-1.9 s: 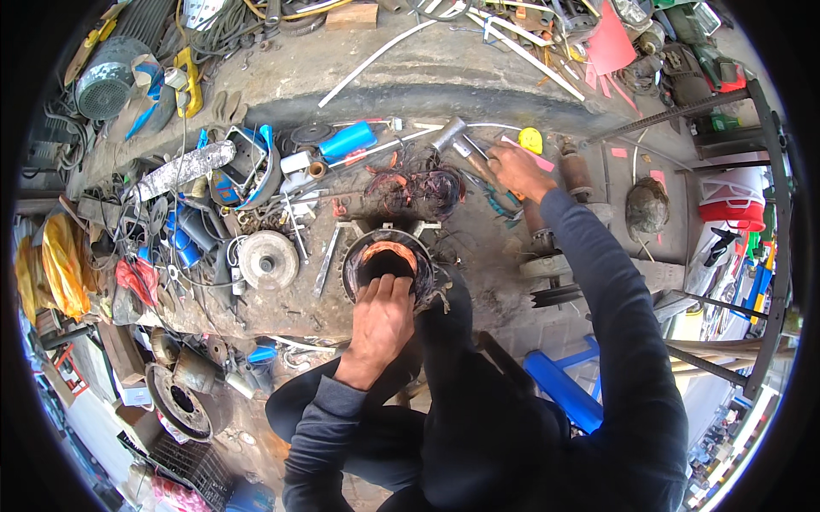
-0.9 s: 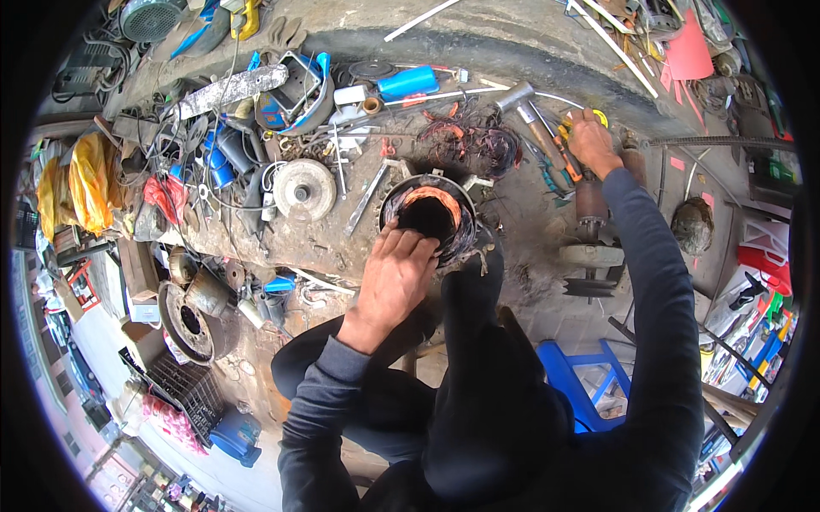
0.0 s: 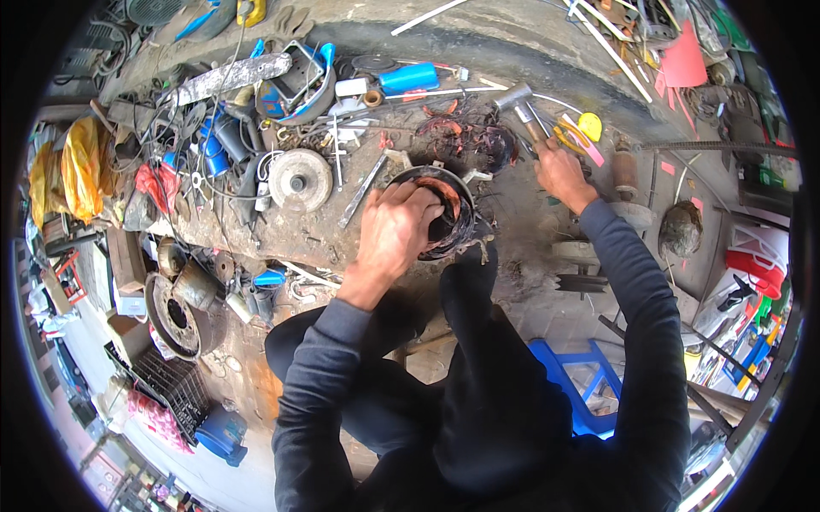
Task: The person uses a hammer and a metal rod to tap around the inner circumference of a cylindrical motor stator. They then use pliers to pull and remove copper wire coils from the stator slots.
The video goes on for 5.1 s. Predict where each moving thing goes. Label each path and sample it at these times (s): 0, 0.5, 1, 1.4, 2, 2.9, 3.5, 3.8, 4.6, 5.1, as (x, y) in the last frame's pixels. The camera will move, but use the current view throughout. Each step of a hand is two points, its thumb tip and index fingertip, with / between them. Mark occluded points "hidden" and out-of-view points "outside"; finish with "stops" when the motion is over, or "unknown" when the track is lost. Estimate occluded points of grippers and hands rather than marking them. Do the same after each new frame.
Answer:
teal-handled long-nose pliers: (535, 182) (535, 182) (535, 182) (535, 182) (542, 243) (542, 240) (537, 237) (540, 242) (525, 241) (518, 249)
left hand: (435, 209)/(431, 204) (430, 210)/(428, 198) (465, 264)/(473, 230) (479, 291)/(488, 254) (425, 268)/(428, 243) (433, 287)/(430, 258) (434, 287)/(431, 259) (433, 286)/(431, 258) (426, 282)/(426, 256) (430, 286)/(425, 262)
right hand: (539, 163)/(541, 150) (528, 169)/(535, 154) (530, 161)/(544, 147) (523, 162)/(533, 155) (522, 274)/(512, 272) (525, 255)/(540, 262) (517, 251)/(542, 255) (517, 259)/(539, 262) (515, 258)/(526, 249) (490, 273)/(494, 278)

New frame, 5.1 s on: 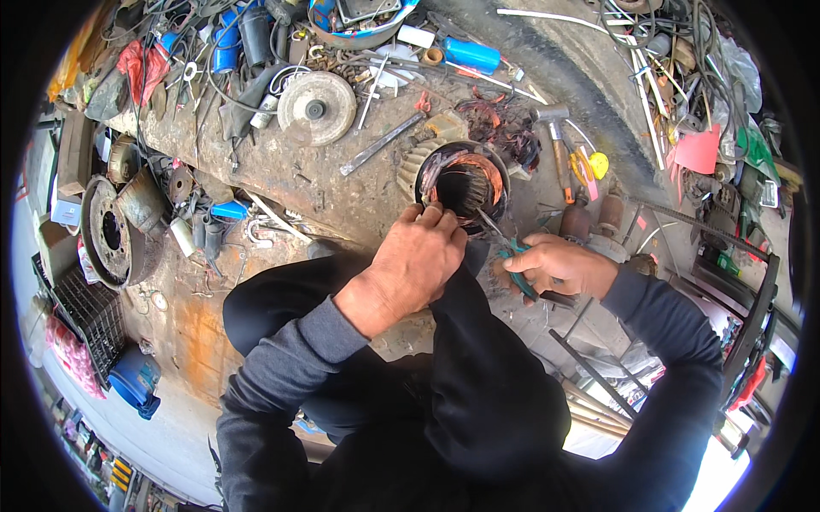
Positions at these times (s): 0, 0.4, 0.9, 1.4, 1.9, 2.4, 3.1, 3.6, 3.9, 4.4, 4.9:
teal-handled long-nose pliers: (511, 250) (504, 255) (495, 264) (494, 262) (473, 257) (460, 250) (500, 260) (492, 248) (486, 249) (465, 244) (461, 232)
thin flat brown strip: hidden hidden hidden hidden hidden hidden (503, 196) (481, 204) (482, 210) (502, 217) (494, 218)
left hand: (443, 263)/(447, 237) (447, 263)/(456, 232) (457, 231)/(460, 222) (451, 231)/(453, 222) (465, 226)/(455, 215) (454, 215)/(446, 223) (422, 171)/(418, 185) (449, 173)/(449, 189) (456, 173)/(457, 189) (449, 171)/(449, 188) (436, 185)/(423, 163)
right hand: (503, 266)/(501, 271) (496, 270)/(498, 272) (491, 280)/(494, 281) (500, 286)/(500, 290) (483, 278)/(486, 287) (471, 269)/(479, 284) (510, 280)/(526, 287) (490, 265)/(500, 278) (477, 260)/(476, 277) (461, 261)/(470, 264) (457, 253)/(467, 261)

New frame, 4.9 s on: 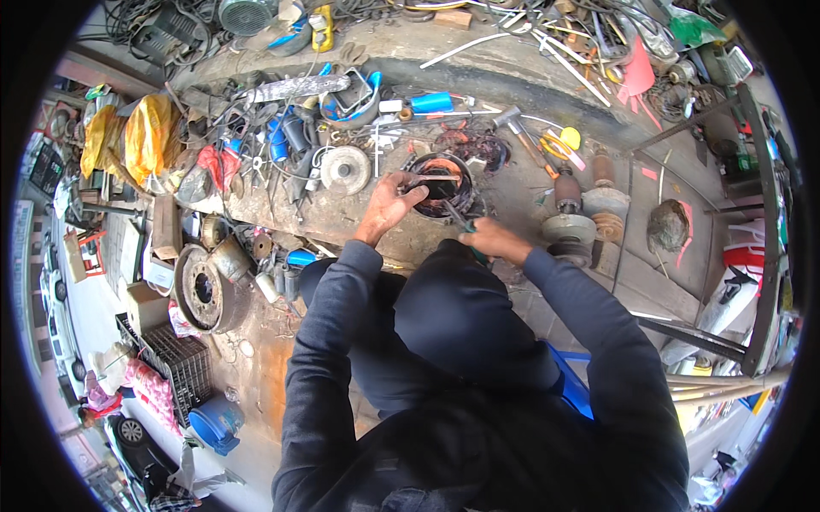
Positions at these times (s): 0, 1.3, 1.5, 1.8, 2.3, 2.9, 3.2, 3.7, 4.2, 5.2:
teal-handled long-nose pliers: (465, 225) (469, 140) (504, 150) (491, 216) (484, 205) (475, 203) (475, 213) (473, 208) (468, 227) (476, 225)
left hand: (421, 188)/(414, 180) (401, 191)/(399, 184) (425, 200)/(433, 185) (451, 198)/(448, 193) (450, 201)/(445, 198) (449, 201)/(445, 195) (448, 202)/(445, 200) (447, 199)/(444, 198) (447, 211)/(445, 206) (434, 193)/(429, 184)
right hand: (460, 237)/(474, 244) (464, 149)/(477, 154) (490, 162)/(496, 168) (487, 222)/(497, 231) (485, 219)/(502, 226) (473, 221)/(474, 227) (479, 228)/(475, 229) (476, 230)/(479, 236) (467, 239)/(469, 237) (474, 229)/(478, 241)

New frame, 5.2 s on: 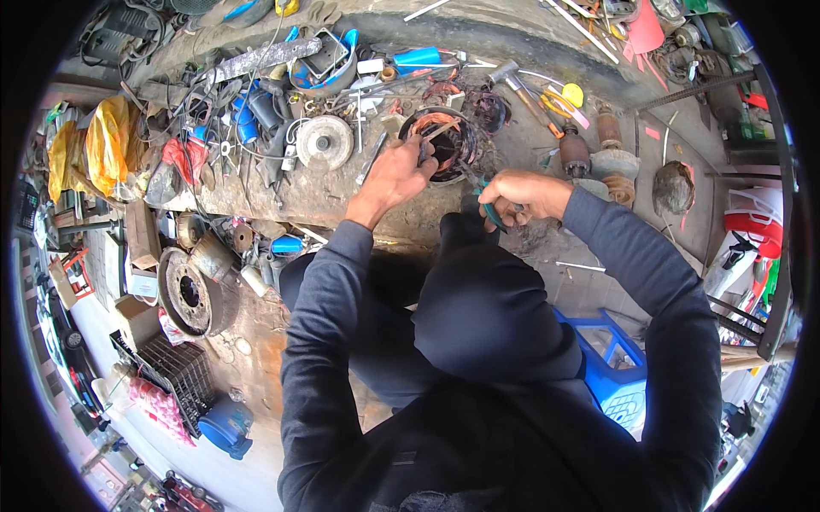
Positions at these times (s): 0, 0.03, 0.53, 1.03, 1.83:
right hand: (481, 200)/(485, 213) (481, 198)/(486, 212) (487, 205)/(495, 219) (486, 206)/(493, 214) (469, 213)/(480, 205)

